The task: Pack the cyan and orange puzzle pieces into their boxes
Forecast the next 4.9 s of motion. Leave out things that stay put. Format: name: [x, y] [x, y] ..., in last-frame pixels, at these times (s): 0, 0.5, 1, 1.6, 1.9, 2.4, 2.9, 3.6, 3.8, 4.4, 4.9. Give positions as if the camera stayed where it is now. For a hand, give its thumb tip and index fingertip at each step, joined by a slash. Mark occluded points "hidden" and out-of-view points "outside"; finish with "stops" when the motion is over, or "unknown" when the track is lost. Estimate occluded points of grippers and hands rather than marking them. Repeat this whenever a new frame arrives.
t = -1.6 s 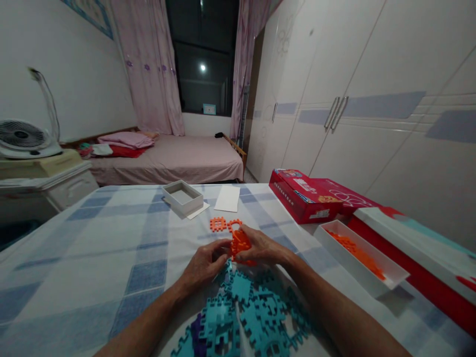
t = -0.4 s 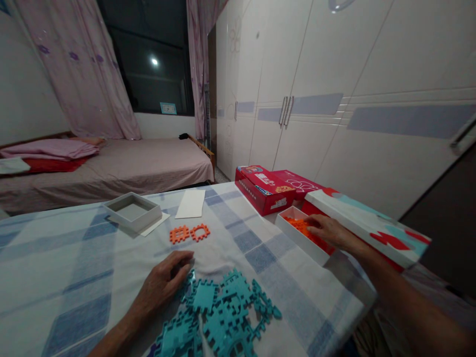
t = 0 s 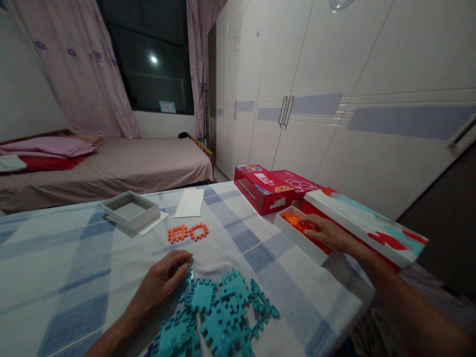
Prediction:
orange ring puzzle piece: [198, 232] [198, 232] [198, 232] [198, 232] [202, 232] [180, 232] [268, 212] hidden hidden hidden hidden
orange square puzzle piece: [178, 234] [178, 234] [178, 234] [178, 234] [178, 234] [176, 235] [266, 215] hidden hidden hidden hidden
right hand: [307, 228]/[302, 222] [298, 222]/[294, 216] [306, 226]/[303, 226] [211, 233]/[208, 221] [201, 236]/[201, 225] [177, 242]/[178, 230] [264, 221]/[263, 205] [315, 229]/[316, 217] [314, 234]/[314, 222] [188, 210]/[207, 204] [189, 208]/[198, 205]

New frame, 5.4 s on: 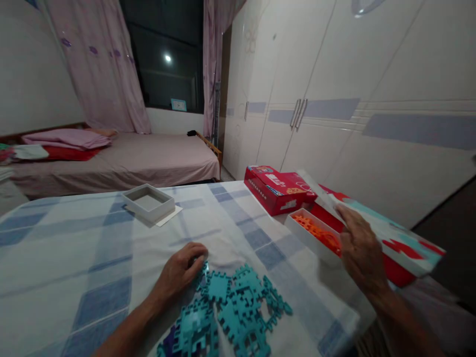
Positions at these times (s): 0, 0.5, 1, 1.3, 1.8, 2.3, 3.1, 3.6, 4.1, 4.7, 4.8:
white card with printed side: [324, 198] [316, 231] [315, 227] [326, 229] [331, 229] [339, 234] stops
small open white box: [149, 203] [149, 203] [149, 203] [149, 203] [149, 203] [149, 203] [151, 201] [205, 202] [251, 212] [249, 218] [249, 218]
left hand: [205, 256]/[208, 257] [206, 256]/[207, 256] [204, 257]/[207, 257] [205, 257]/[207, 257] [205, 256]/[208, 256] [204, 257]/[208, 258] [156, 215]/[155, 204] [204, 215]/[204, 212] [250, 228]/[253, 216] [194, 253]/[196, 247] [194, 253]/[197, 248]
right hand: [343, 228]/[333, 205] [325, 255]/[326, 233] [314, 238]/[321, 219] [323, 238]/[332, 225] [325, 235]/[331, 228] [323, 235]/[331, 222] [255, 243]/[252, 231] [253, 246]/[249, 240] [252, 249]/[247, 248] [277, 190]/[281, 181] [277, 190]/[280, 183]

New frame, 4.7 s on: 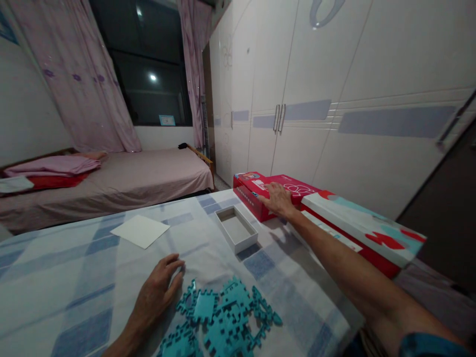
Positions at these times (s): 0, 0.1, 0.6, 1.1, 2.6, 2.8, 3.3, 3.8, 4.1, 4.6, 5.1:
small bunch of cyan puzzle pieces: hidden [254, 312] [245, 308] [237, 303] [228, 226] [228, 226] [228, 226] hidden hidden hidden hidden
small bunch of cyan puzzle pieces: hidden hidden [219, 344] [219, 344] [231, 305] [239, 303] [235, 214] [230, 228] [230, 228] [230, 228] hidden
cyan triangular puzzle piece: hidden hidden hidden hidden hidden hidden [268, 297] [268, 297] [272, 302] [254, 316] [236, 227]
cyan ring puzzle piece: hidden hidden hidden hidden hidden hidden [254, 303] [254, 303] [254, 303] [254, 303] [235, 226]
right hand: [261, 196]/[265, 187] [261, 196]/[264, 189] outside/[213, 304] [227, 348]/[219, 296] [236, 331]/[223, 285] [239, 311]/[226, 292] [230, 222]/[228, 208] [273, 306]/[263, 281] [271, 299]/[275, 294] [258, 317]/[258, 296] [238, 222]/[239, 219]

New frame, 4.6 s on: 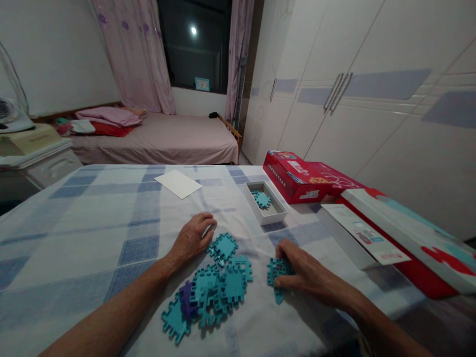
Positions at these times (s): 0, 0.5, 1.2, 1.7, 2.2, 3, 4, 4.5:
cyan triangular puzzle piece: [280, 281] [269, 201] hidden hidden hidden hidden hidden hidden
cyan ring puzzle piece: [276, 271] [266, 201] hidden hidden hidden hidden hidden hidden
stack of cyan puzzle pieces: [208, 294] [208, 294] [211, 284] [220, 262] [258, 202] [268, 198] hidden hidden
bunch of cyan puzzle tiles: [234, 285] [234, 285] [234, 285] [234, 285] [234, 285] [248, 297] [274, 200] [265, 203]
right hand: [280, 283]/[281, 267] [271, 197]/[271, 195] [218, 319]/[205, 260] [231, 278]/[229, 253] [262, 205]/[268, 203] [268, 318]/[250, 280] [270, 203]/[272, 199] [266, 200]/[265, 193]

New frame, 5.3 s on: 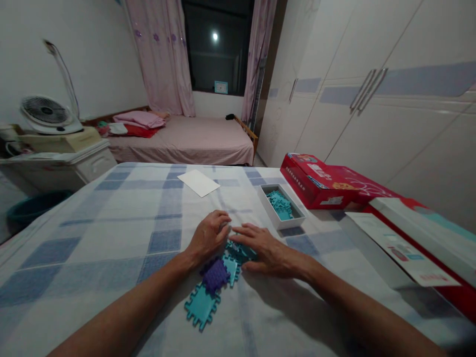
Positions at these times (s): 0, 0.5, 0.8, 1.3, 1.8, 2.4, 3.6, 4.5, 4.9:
cyan square puzzle piece: [244, 252] [247, 248] [261, 240] [225, 267] [254, 232] [283, 197] [276, 196] hidden hidden
cyan square puzzle tile: [202, 305] [202, 305] [202, 305] [202, 294] [205, 267] [210, 239] [247, 221] [263, 209] [279, 201]
purple puzzle piece: [215, 276] [211, 273] [217, 267] hidden hidden [204, 244] [248, 231] hidden hidden
left hand: [228, 226]/[232, 224] [222, 280]/[222, 262] [225, 273]/[218, 262] [207, 305]/[218, 267] unknown
right hand: [244, 270]/[227, 238] [237, 269]/[246, 242] [249, 248]/[253, 243] [222, 287]/[216, 254] [247, 249]/[251, 236] [279, 200]/[282, 190] [281, 198]/[278, 196] [270, 218]/[264, 204] [283, 205]/[276, 194]

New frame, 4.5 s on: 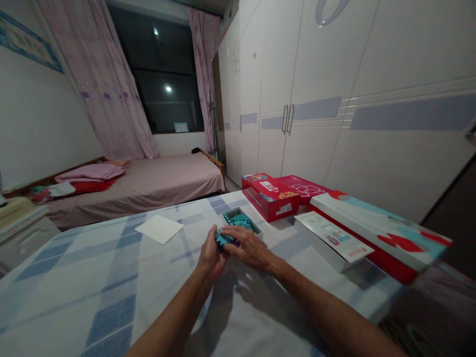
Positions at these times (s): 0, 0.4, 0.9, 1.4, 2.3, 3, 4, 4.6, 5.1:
cyan square puzzle tile: [223, 238] [236, 226] [239, 227] [246, 225] stops
purple puzzle piece: hidden hidden [249, 221] [283, 226] [377, 276] hidden [454, 251] hidden hidden
white, teal and red shoebox lid: [378, 227] [378, 227] [378, 227] [378, 227] [378, 227] [378, 227] [375, 210] [376, 204] [377, 206]
left hand: [219, 228]/[228, 230] [237, 215]/[245, 220] [233, 222]/[236, 220] [235, 215]/[236, 210] [246, 231]/[245, 224] [241, 226]/[241, 218] [240, 231]/[239, 224] [283, 226]/[285, 218] [377, 207]/[379, 212]
right hand: [226, 246]/[221, 233] [238, 229]/[232, 220] [248, 216]/[243, 211] [284, 209]/[284, 223] [361, 247]/[354, 251] [414, 267]/[428, 251] [431, 241]/[431, 227] [433, 231]/[430, 220] [428, 230]/[423, 218]

